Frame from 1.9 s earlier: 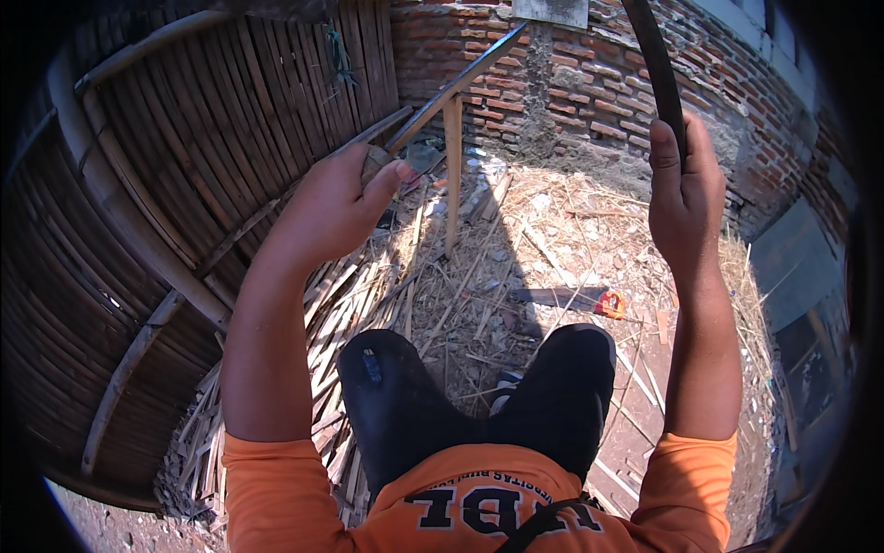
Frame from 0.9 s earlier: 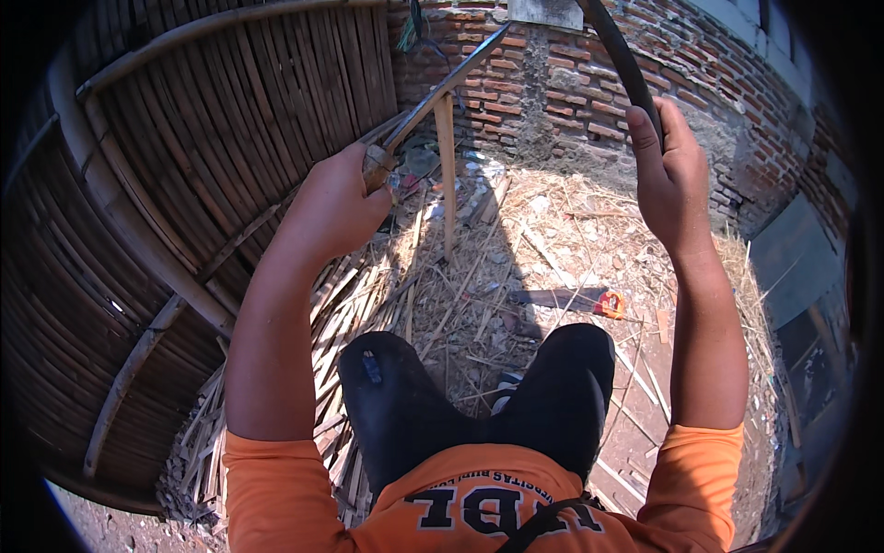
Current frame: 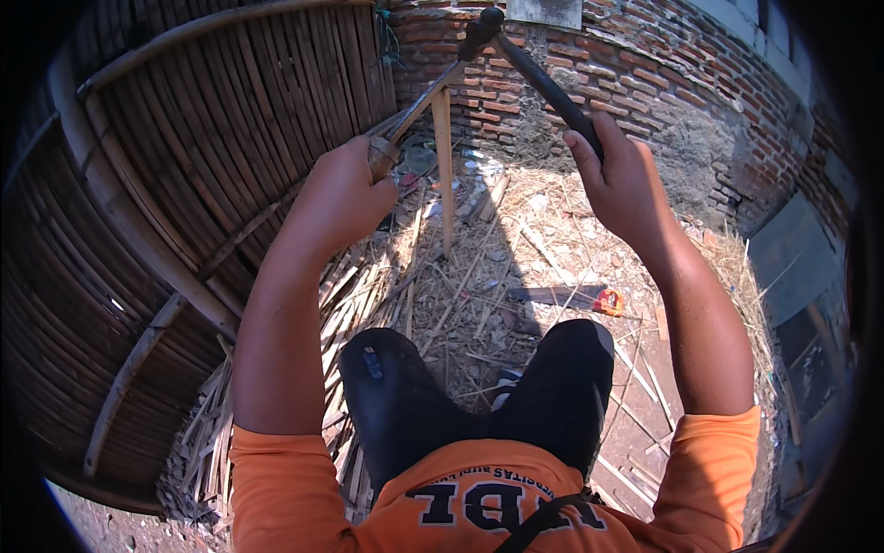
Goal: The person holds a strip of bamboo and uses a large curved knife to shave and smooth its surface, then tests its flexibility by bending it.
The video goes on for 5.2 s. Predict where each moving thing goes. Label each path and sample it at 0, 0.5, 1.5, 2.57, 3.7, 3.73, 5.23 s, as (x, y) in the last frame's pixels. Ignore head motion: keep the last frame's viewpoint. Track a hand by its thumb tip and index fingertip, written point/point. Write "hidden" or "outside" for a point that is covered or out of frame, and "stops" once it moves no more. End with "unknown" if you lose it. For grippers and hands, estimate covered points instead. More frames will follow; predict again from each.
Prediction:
large knife with wooden handle: (428, 98) (443, 111) (426, 100) (428, 101) (419, 99) (423, 99) (424, 119)
dark ball-peen hammer: (541, 83) (587, 59) (530, 95) (544, 60) (611, 45) (620, 42) (573, 68)
right hand: (576, 125)/(592, 136) (600, 106)/(606, 119) (566, 161)/(580, 156) (563, 119)/(587, 126) (592, 88)/(604, 97) (600, 79)/(610, 90) (571, 118)/(586, 126)

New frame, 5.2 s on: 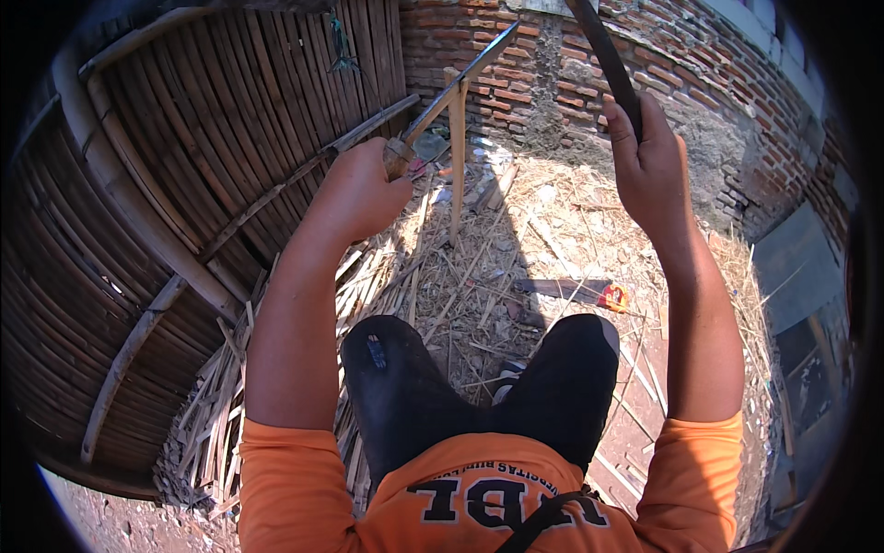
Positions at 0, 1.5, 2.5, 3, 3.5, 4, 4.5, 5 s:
large knife with wooden handle: (445, 100) (441, 114) (462, 133) (489, 150) (497, 160) (492, 150) (497, 160) (503, 158)
dark ball-peen hammer: (608, 58) (591, 80) (599, 117) (643, 147) (648, 164) (609, 175) (641, 179) (608, 186)
long bamboo strip: (457, 155) (458, 157) (479, 155) (502, 169) (510, 177) (506, 163) (512, 172) (517, 169)
left hand: (400, 182)/(389, 165) (393, 197)/(380, 182) (420, 193)/(389, 186) (438, 198)/(408, 193) (442, 206)/(421, 199) (437, 195)/(418, 186) (439, 205)/(424, 196) (446, 202)/(432, 190)
right hand: (604, 109)/(616, 119) (592, 139)/(603, 145) (620, 173)/(601, 169) (645, 216)/(628, 203) (644, 227)/(619, 228) (625, 226)/(605, 241) (641, 244)/(617, 249) (622, 237)/(610, 253)

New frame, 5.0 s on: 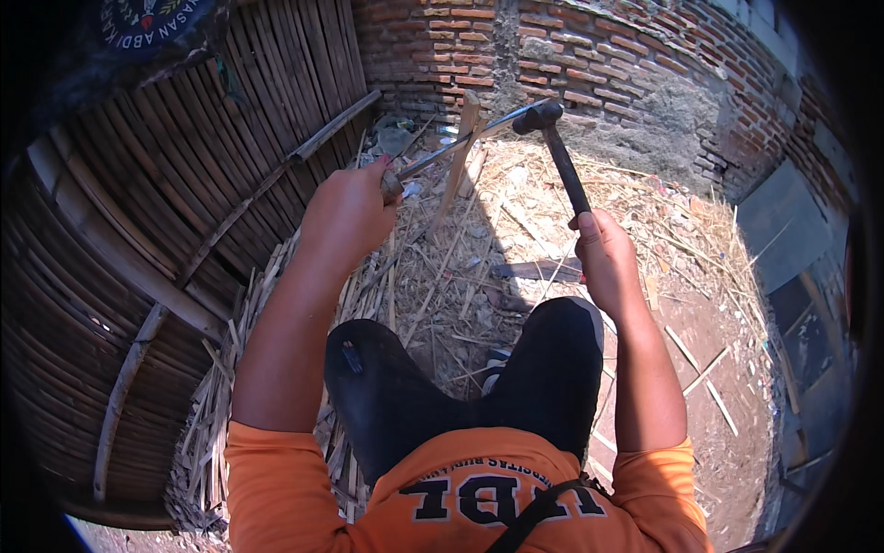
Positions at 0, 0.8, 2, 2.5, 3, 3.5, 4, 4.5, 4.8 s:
large knife with wooden handle: (449, 148) (447, 156) (424, 164) (430, 158) (415, 162) (416, 160) (407, 155) (415, 152) (416, 152)
dark ball-peen hammer: (564, 163) (588, 138) (576, 135) (519, 167) (531, 128) (512, 138) (487, 177) (496, 129) (494, 145)
long bamboo strip: (459, 158) (458, 161) (437, 159) (439, 153) (430, 149) (431, 139) (418, 124) (434, 127) (432, 122)
left hand: (394, 201)/(380, 190) (384, 208)/(375, 197) (371, 215)/(360, 206) (376, 207)/(367, 200) (367, 205)/(357, 199) (371, 202)/(360, 195) (366, 192)/(357, 185) (375, 189)/(365, 185) (376, 182)/(366, 177)
right hand: (583, 216)/(574, 234) (605, 192)/(581, 216) (579, 192)/(555, 214) (536, 209)/(529, 230) (545, 173)/(534, 201) (521, 183)/(518, 202) (503, 200)/(507, 220) (515, 164)/(507, 187) (511, 174)/(507, 197)

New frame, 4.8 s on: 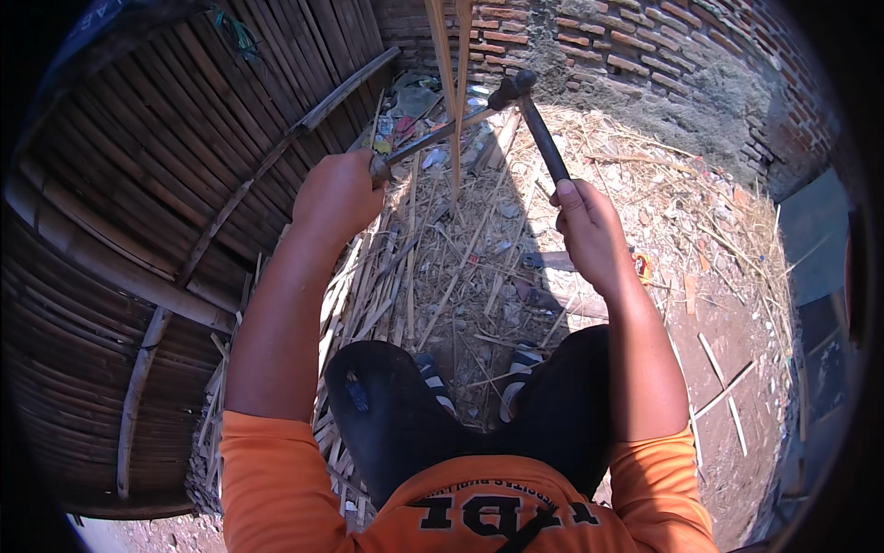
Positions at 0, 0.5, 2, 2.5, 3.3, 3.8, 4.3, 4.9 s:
large knife with wooden handle: (434, 137) (421, 141) (424, 153) (433, 166) (432, 166) (431, 165) (443, 163) (424, 166)
dark ball-peen hammer: (541, 135) (560, 107) (546, 112) (493, 172) (512, 155) (528, 136) (509, 170) (543, 190)
long bamboo strip: (454, 97) (436, 101) (432, 113) (443, 117) (438, 116) (436, 115) (453, 108) (426, 122)
left hand: (380, 180)/(368, 173) (371, 192)/(359, 185) (377, 199)/(365, 192) (386, 206)/(375, 197) unknown
right hand: (563, 180)/(554, 206) (574, 166)/(553, 193) (549, 163)/(539, 187) (506, 197)/(516, 218) (526, 190)/(526, 214) (536, 182)/(525, 203) (521, 200)/(522, 214) (545, 206)/(539, 226)

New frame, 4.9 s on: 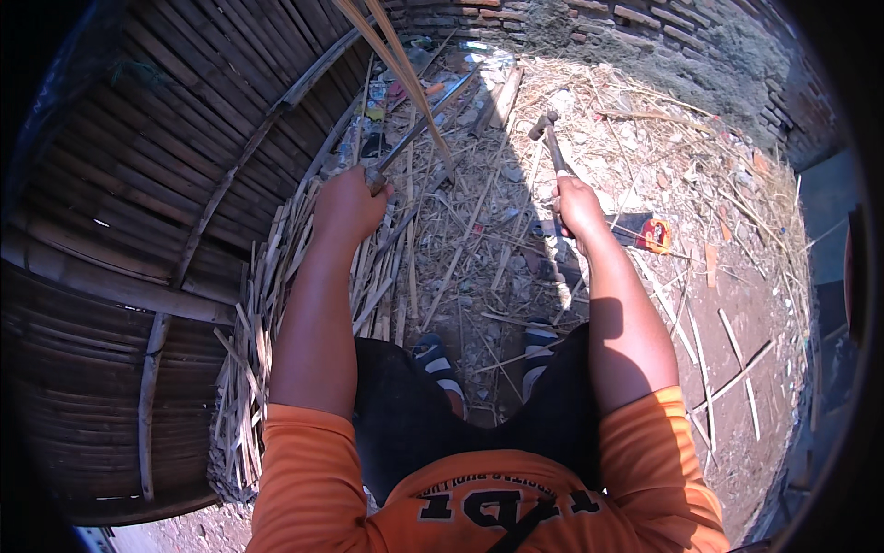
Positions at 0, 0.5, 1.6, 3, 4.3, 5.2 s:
large knife with wooden handle: (413, 133) (415, 131) (468, 142) (460, 142) (449, 142) (457, 152)
long bamboo strip: (412, 83) (395, 65) (449, 45) (404, 52) (391, 72) (386, 93)
left hand: (391, 190)/(363, 184) (421, 178)/(422, 184) outside outside outside outside
right hand: (559, 174)/(552, 195) (453, 203)/(457, 179) (488, 211)/(497, 201) (486, 216)/(486, 202) (470, 220)/(487, 175) (480, 221)/(483, 204)

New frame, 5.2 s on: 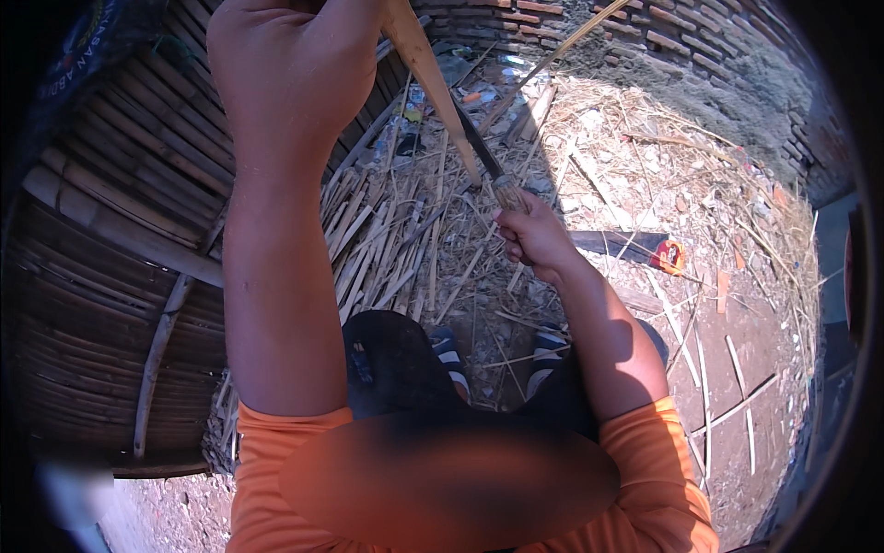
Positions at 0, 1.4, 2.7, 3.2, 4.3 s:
large knife with wooden handle: (482, 152) (485, 166) (455, 175) (449, 172) (457, 183)
long bamboo strip: (432, 83) (436, 87) (356, 130) (303, 144) (289, 160)
right hand: (498, 215)/(502, 201) (489, 204)/(499, 187) (475, 224)/(495, 205) (465, 212)/(487, 204) (464, 219)/(484, 208)

